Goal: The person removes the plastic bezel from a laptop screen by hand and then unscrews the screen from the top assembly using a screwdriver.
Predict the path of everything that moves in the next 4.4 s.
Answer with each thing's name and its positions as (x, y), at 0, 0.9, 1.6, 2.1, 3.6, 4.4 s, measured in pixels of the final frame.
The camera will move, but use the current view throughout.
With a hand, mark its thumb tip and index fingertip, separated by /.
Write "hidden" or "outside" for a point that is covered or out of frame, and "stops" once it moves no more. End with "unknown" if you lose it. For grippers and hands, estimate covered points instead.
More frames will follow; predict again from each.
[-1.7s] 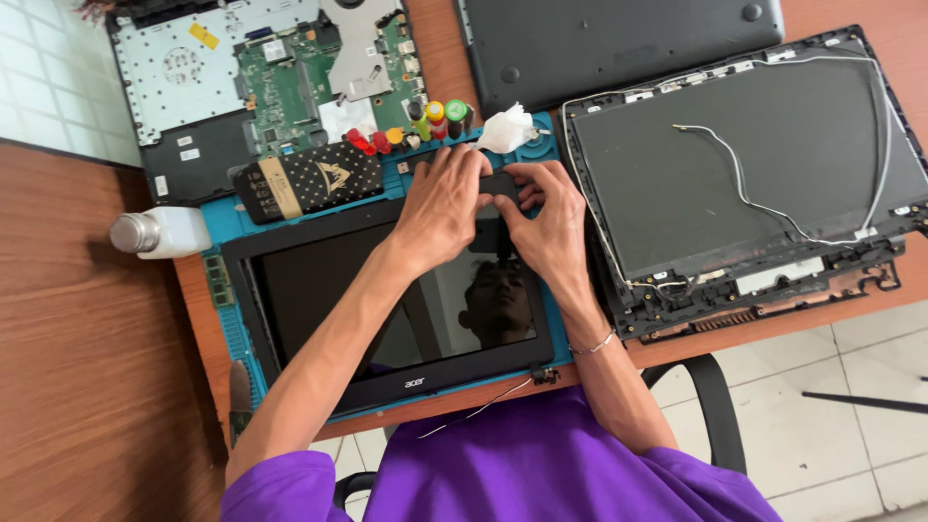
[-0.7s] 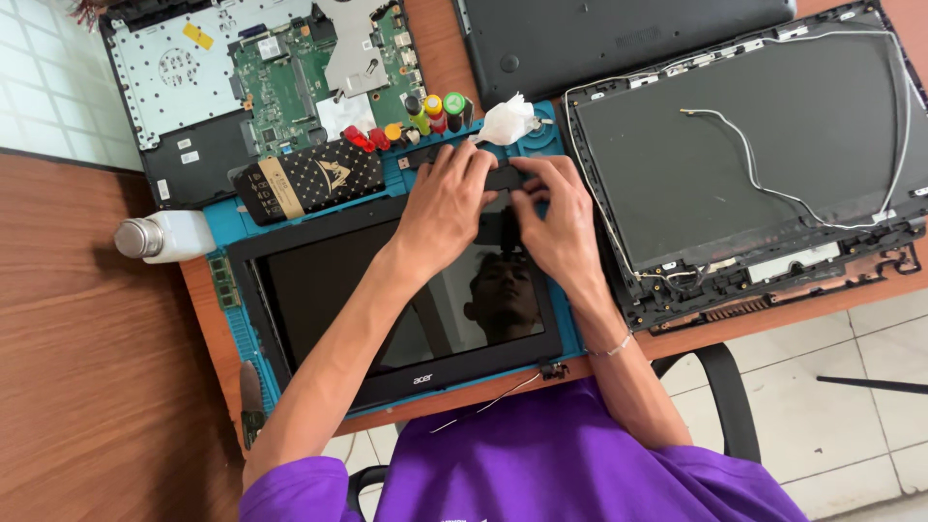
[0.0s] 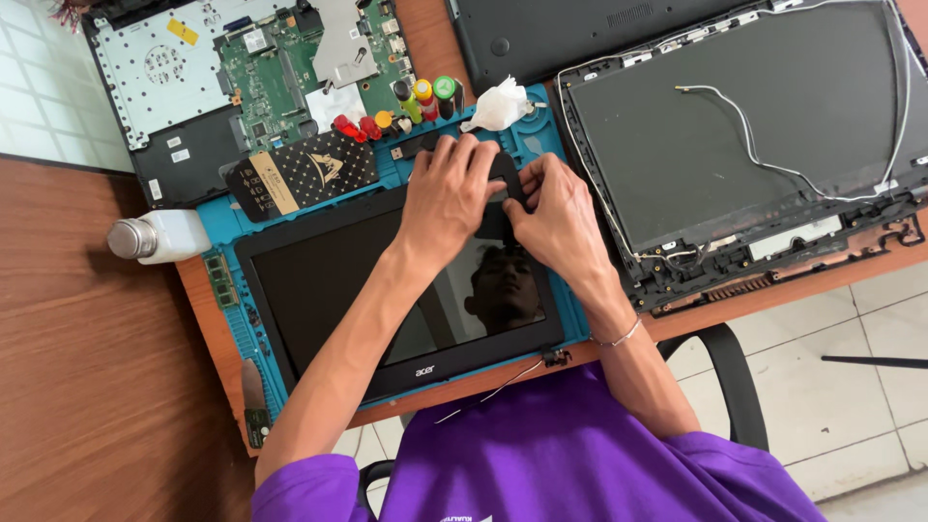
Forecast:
left hand: (500, 184)/(490, 154) (507, 208)/(500, 151) (510, 181)/(496, 152) (494, 180)/(499, 152) (497, 177)/(514, 150) (498, 177)/(515, 147)
right hand: (506, 205)/(527, 183) (520, 168)/(528, 174) (519, 172)/(531, 179) (504, 193)/(527, 172) (518, 232)/(537, 223) (533, 280)/(553, 257)

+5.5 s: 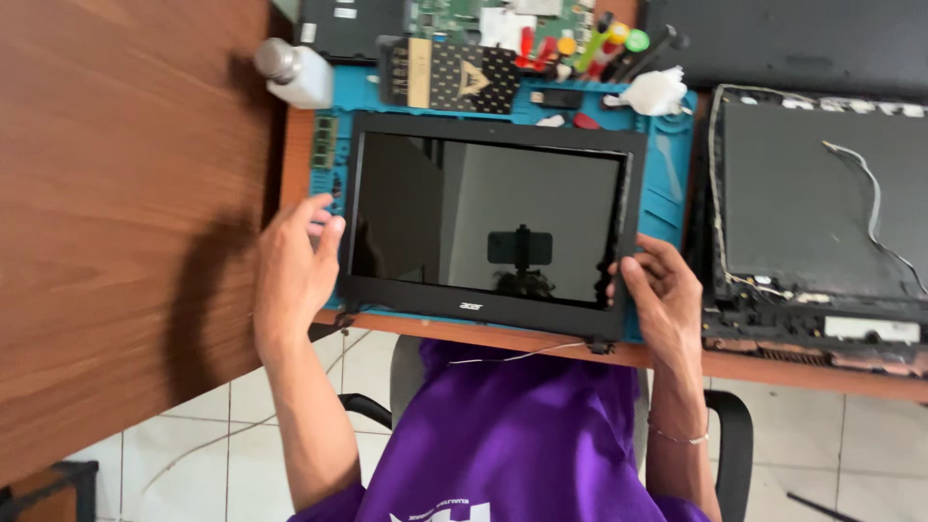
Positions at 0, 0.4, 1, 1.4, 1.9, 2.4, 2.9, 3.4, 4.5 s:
black Acer screen bezel: (490, 223) (495, 224) (490, 224) (484, 224) (477, 224) (469, 218) (466, 222) (464, 207) outside
left hand: (337, 221)/(328, 198) (348, 238)/(340, 222) (356, 236)/(344, 221) (340, 232)/(333, 220) (334, 227)/(329, 224) (319, 234)/(317, 218) (307, 243)/(304, 230) (277, 234)/(271, 215) outside
right hand: (626, 262)/(629, 236) (630, 259)/(632, 232) (635, 259)/(635, 231) (633, 255)/(629, 236) (633, 256)/(621, 261) (626, 270)/(643, 223) (624, 276)/(636, 227) (642, 267)/(659, 208) outside

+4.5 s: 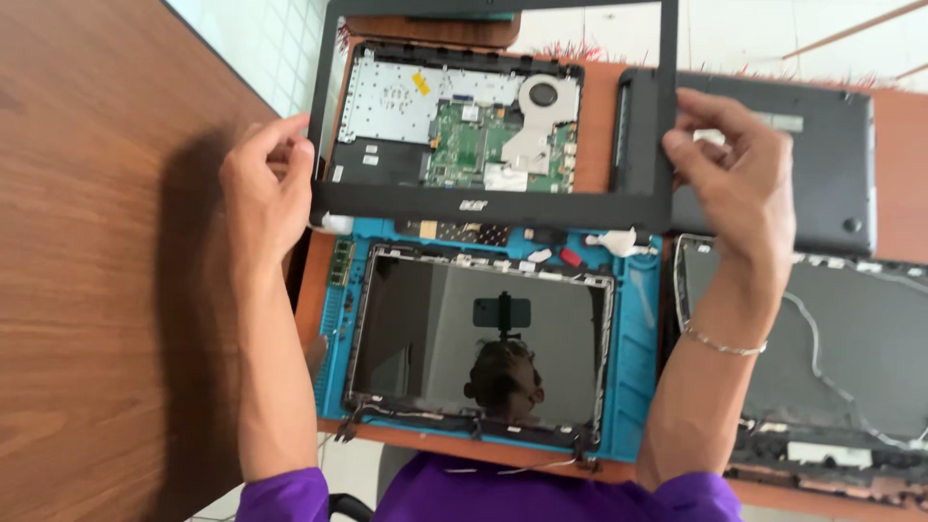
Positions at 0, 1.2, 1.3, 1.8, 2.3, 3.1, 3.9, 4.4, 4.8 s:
black Acer screen bezel: (493, 104) (474, 133) (476, 125) (465, 118) (465, 146) (463, 139) stops
black dotted package with gold band: (454, 232) (454, 232) (454, 232) (454, 232) (454, 232) (454, 232) (454, 232) (478, 255) (461, 241)
left hand: (303, 142)/(306, 116) (317, 114)/(312, 86) (318, 109)/(313, 80) (324, 90)/(313, 62) (328, 106)/(320, 84) (344, 95)/(340, 72) (419, 264)/(410, 234) (428, 254)/(415, 231) (402, 250)/(403, 245)
right hand: (672, 138)/(681, 94) (635, 111)/(645, 86) (633, 103)/(646, 75) (610, 96)/(623, 78) (595, 149)/(614, 128) (628, 102)/(644, 82) (615, 300)/(606, 280) (552, 318)/(550, 274) (593, 344)/(588, 299)

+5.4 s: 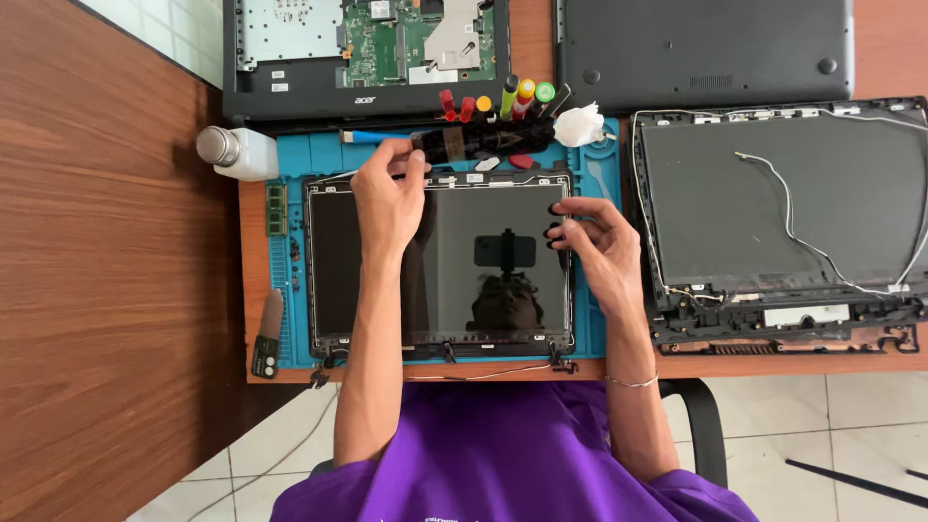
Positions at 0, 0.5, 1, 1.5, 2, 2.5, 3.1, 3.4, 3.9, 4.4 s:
thin metal spudger: (374, 157) (374, 157) (374, 157) (374, 157) (367, 161) (360, 143) (350, 163) (359, 165) (362, 151) (354, 147)
left hand: (417, 152)/(420, 150) (393, 174)/(390, 159) (310, 263)/(296, 243) (294, 276)/(289, 254) (320, 177)/(316, 172) (314, 145)/(308, 141) (296, 214)/(288, 198) (327, 165)/(324, 156) (334, 151)/(330, 152) (315, 160)/(307, 148)

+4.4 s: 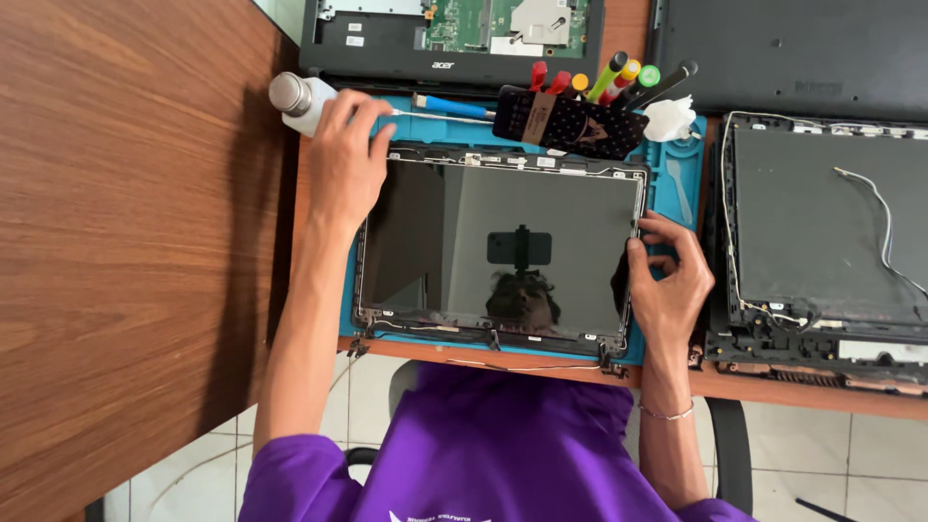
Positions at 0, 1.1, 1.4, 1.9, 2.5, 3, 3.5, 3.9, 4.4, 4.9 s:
lime green screwdriver: (605, 78) (605, 78) (605, 78) (605, 78) (605, 78) (605, 78) (596, 85) (610, 77) (598, 57) (430, 169)
left hand: (392, 126)/(387, 112) (350, 217)/(350, 207) (355, 211)/(351, 203) (361, 213)/(358, 205) (489, 213)/(488, 194) (610, 108)/(619, 59) (613, 97)/(611, 74) (620, 91)/(614, 59) (603, 65)/(590, 40) (417, 189)/(412, 173)
right hand: (635, 240)/(643, 222) (639, 239)/(645, 215) (633, 246)/(640, 220) (629, 244)/(639, 218) (628, 225)/(638, 196) (628, 219)/(637, 191) (628, 211)/(636, 183) (631, 209)/(638, 184) (635, 207)/(637, 185) (633, 212)/(648, 179)

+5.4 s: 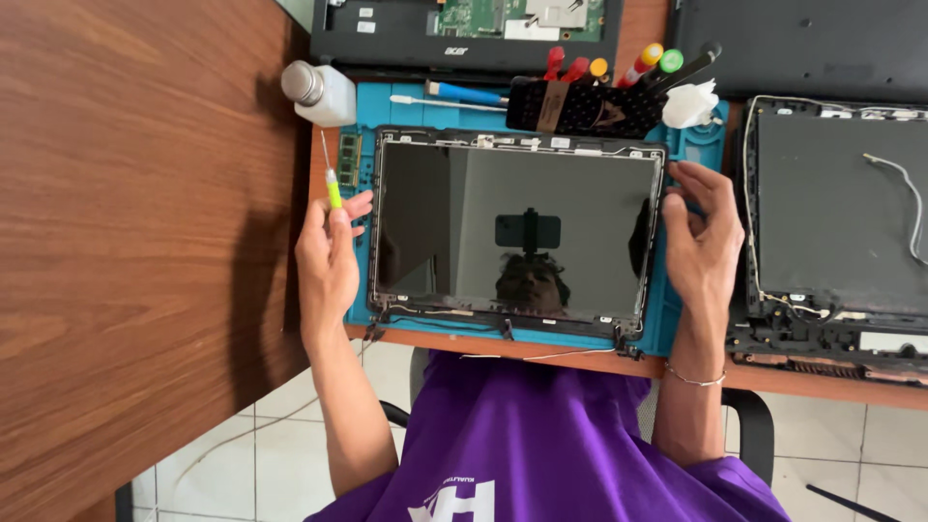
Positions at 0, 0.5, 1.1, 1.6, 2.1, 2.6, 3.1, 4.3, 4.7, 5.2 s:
lime green screwdriver: (332, 186) (325, 192) (321, 190) (332, 196) (375, 325) (397, 344) (405, 366) (415, 364) (430, 348) (435, 337)
left hand: (339, 206)/(357, 203) (329, 209)/(354, 210) (328, 205)/(350, 212) (339, 217)/(356, 213) (398, 338)/(385, 312) (393, 342)/(389, 336) (387, 351)/(389, 341) (413, 340)/(404, 329) (424, 338)/(419, 322) (404, 331)/(417, 324)
right hand: (673, 199)/(685, 166) (676, 203)/(689, 171) (675, 211)/(693, 174) (649, 214)/(668, 177) (478, 316)/(469, 301) (441, 325)/(428, 313) (427, 317)/(427, 309) (456, 331)/(447, 324) (467, 330)/(469, 319) (482, 325)/(479, 312)

